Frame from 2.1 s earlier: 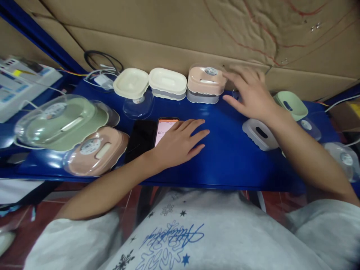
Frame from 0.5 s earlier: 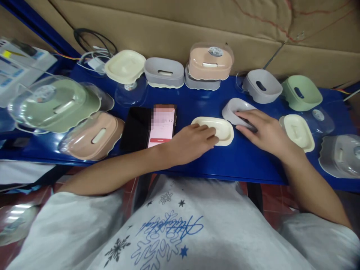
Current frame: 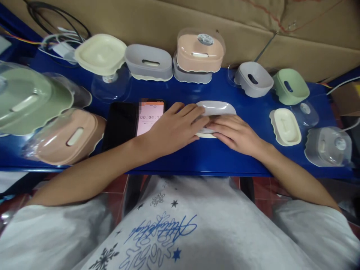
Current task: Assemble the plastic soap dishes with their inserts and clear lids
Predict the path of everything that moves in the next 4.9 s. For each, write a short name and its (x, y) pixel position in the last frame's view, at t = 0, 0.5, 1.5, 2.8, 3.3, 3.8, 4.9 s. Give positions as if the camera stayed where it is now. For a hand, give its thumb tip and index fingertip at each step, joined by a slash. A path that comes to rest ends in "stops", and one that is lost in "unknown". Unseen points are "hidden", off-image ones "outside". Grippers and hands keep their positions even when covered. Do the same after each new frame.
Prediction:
cream soap dish base: (207, 135) (206, 131) (205, 129) (207, 128) (211, 132) hidden (208, 133)
gray slotted soap dish insert: (215, 115) (208, 113) (206, 113) (207, 114) (211, 118) (210, 123) (208, 123)
clear lid with sticker: (234, 75) (234, 75) (234, 75) (242, 76) (229, 90) (225, 122) (208, 114)
gray slotted soap dish insert: (254, 79) (254, 79) (254, 79) (283, 72) (254, 95) stops
left hand: (197, 133)/(206, 122) (191, 125)/(195, 121) (190, 127)/(195, 121) (191, 125)/(195, 122) (200, 132)/(200, 124) (207, 135)/(221, 125) (201, 130)/(206, 114)
right hand: (217, 136)/(205, 128) (216, 135)/(205, 126) (215, 135)/(205, 126) (251, 95)/(245, 81) (250, 98)/(242, 91) (244, 112)/(230, 104) (219, 138)/(218, 106)

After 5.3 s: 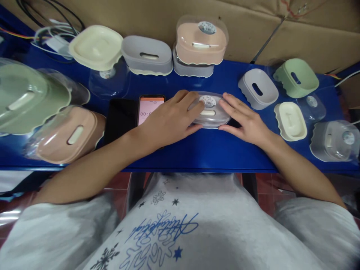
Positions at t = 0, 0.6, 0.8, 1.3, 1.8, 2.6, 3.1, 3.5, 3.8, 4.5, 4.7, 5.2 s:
cream soap dish base: (208, 125) (209, 124) (209, 124) (209, 124) (209, 122) (234, 106) (233, 92) stops
gray slotted soap dish insert: (209, 115) (209, 113) (210, 113) (209, 111) (210, 111) (236, 95) (235, 80) stops
clear lid with sticker: (209, 106) (210, 104) (209, 104) (209, 103) (210, 102) (239, 88) (237, 73) stops
gray slotted soap dish insert: (147, 55) (147, 55) (147, 55) (147, 55) (147, 55) (147, 55) (150, 55) (153, 61) (153, 63) (193, 93) (208, 111) (208, 103)
cream soap dish base: (148, 73) (148, 73) (148, 73) (148, 73) (148, 73) (148, 73) (156, 76) (160, 79) (161, 80) (194, 105) (202, 123) (205, 124)
left hand: (200, 124)/(205, 108) (198, 121)/(206, 101) (198, 121)/(206, 102) (198, 120)/(205, 103) (201, 119)/(206, 102) (196, 117)/(203, 104) (156, 73)/(151, 48) (152, 70)/(152, 67) (156, 70)/(156, 68) (181, 93)/(188, 88) (202, 105)/(212, 105) (197, 99)/(205, 100)
right hand: (220, 130)/(217, 100) (221, 128)/(220, 99) (220, 127)/(220, 99) (219, 127)/(218, 100) (221, 126)/(220, 97) (237, 109)/(244, 95) (250, 98)/(244, 96) (245, 101)/(242, 99) (242, 103)/(238, 101) (225, 122)/(222, 103) (225, 124)/(217, 117) (221, 136)/(211, 139)

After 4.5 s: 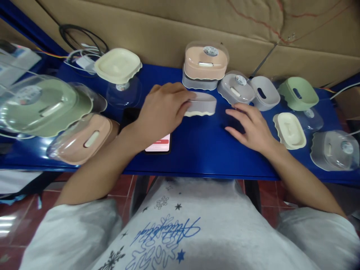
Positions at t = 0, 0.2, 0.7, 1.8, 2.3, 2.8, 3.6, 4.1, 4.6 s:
gray slotted soap dish insert: (198, 103) (212, 119) (212, 112) (206, 102) stops
cream soap dish base: (199, 113) (206, 129) (209, 130) (214, 139) (216, 143) (214, 150) (215, 148) stops
gray slotted soap dish insert: (264, 92) (264, 92) (264, 92) (264, 90) (227, 113) (216, 130) (216, 133) stops
clear lid with sticker: hidden hidden hidden hidden (276, 88) (276, 88) (281, 87) (280, 81) (290, 68)
left hand: (188, 103)/(194, 98) (206, 114)/(215, 114) (202, 108)/(209, 109) (203, 152)/(208, 143) (211, 143)/(233, 124) (204, 150)/(208, 140) (206, 146)/(205, 143) (206, 146)/(206, 143) (211, 146)/(214, 137)
right hand: (227, 129)/(224, 112) (227, 131)/(220, 124) (223, 142)/(214, 145) (259, 105)/(263, 94) (232, 141)/(228, 127) (221, 154)/(213, 143) (276, 89)/(281, 80) (277, 79)/(277, 72) (322, 51)/(340, 45)

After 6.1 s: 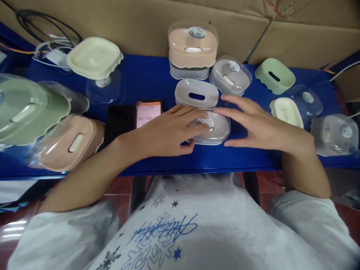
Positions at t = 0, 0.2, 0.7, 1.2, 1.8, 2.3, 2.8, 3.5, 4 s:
gray slotted soap dish insert: (196, 94) (196, 94) (196, 94) (196, 94) (199, 96) (205, 112) (212, 124) (204, 118) (192, 89)
cream soap dish base: (210, 143) (209, 142) (210, 140) (210, 141) hidden (259, 81) (257, 89) stops
gray slotted soap dish insert: (211, 130) (209, 131) (209, 129) (209, 130) hidden (261, 71) (259, 78) stops
clear lid with sticker: (210, 124) (208, 124) (208, 123) (208, 123) (267, 83) (260, 67) (261, 73) stops
green slotted soap dish insert: (275, 76) (275, 76) (275, 76) (275, 76) (275, 76) (281, 77) (284, 77) (285, 72) (263, 60)
left hand: (193, 137)/(207, 132) (202, 143)/(208, 130) (204, 143)/(208, 130) (206, 143)/(209, 129) (192, 118)/(199, 107) (194, 129)/(199, 122) (196, 138)/(205, 133) (195, 130)/(198, 127) (201, 122)/(218, 90)
right hand: (225, 145)/(212, 111) (215, 149)/(204, 109) (212, 147)/(204, 109) (212, 146)/(205, 109) (271, 126)/(267, 72) (251, 94)/(272, 56) (276, 89)/(284, 74) (293, 81)/(297, 73) (281, 85)/(279, 66)

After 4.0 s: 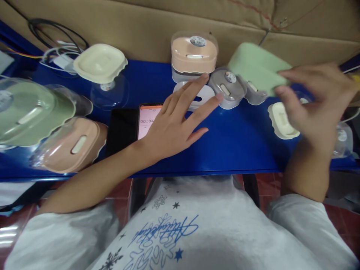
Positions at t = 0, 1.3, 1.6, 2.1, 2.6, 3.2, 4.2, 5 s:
green slotted soap dish insert: (260, 69) (216, 115) (218, 113) (217, 126) (217, 129) (207, 122) (212, 123) (210, 129)
cream soap dish base: (282, 121) (232, 134) (232, 132) (231, 140) (219, 145) (210, 137) (214, 137) (210, 141)
clear lid with sticker: (302, 107) (302, 107) (302, 107) (302, 107) (302, 107) (302, 107) (291, 94) (213, 125)
left hand: (202, 126)/(219, 96) (205, 132)/(206, 126) (203, 129)/(207, 124) (203, 137)/(207, 137) (204, 140)/(208, 139) (198, 134)/(203, 131) (199, 135)/(205, 132) (207, 141)/(207, 109)
right hand: (277, 92)/(274, 75) (236, 142)/(228, 144) (244, 122)/(238, 115) (241, 119)/(225, 111) (234, 132)/(226, 106) (220, 139)/(206, 123) (277, 95)/(302, 70) (210, 147)/(210, 118)

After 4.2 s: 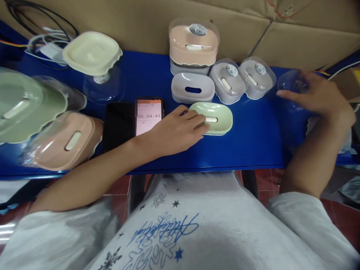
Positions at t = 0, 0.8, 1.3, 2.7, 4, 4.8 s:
gray slotted soap dish insert: (193, 89) (193, 89) (193, 89) (193, 89) (192, 89) (240, 111)
green slotted soap dish insert: (213, 119) (211, 125) (210, 124) (255, 118) (287, 91) (287, 91)
cream soap dish base: (214, 133) (210, 137) (209, 135) (252, 128) (283, 104) (283, 104)
clear lid with sticker: (294, 89) (215, 119) (212, 119) (260, 113) (290, 86) (290, 86)
cream soap dish base: (92, 52) (92, 52) (92, 52) (92, 52) (114, 62) (191, 107)
left hand: (199, 131)/(205, 128) (207, 138)/(207, 104) (205, 137)/(206, 105) (200, 122)/(200, 100) (156, 73)/(143, 75) (177, 122)/(190, 124)
right hand: (279, 90)/(305, 64) (211, 143)/(211, 113) (210, 141)/(204, 113) (257, 133)/(257, 108) (211, 123)/(200, 106) (249, 121)/(241, 116)

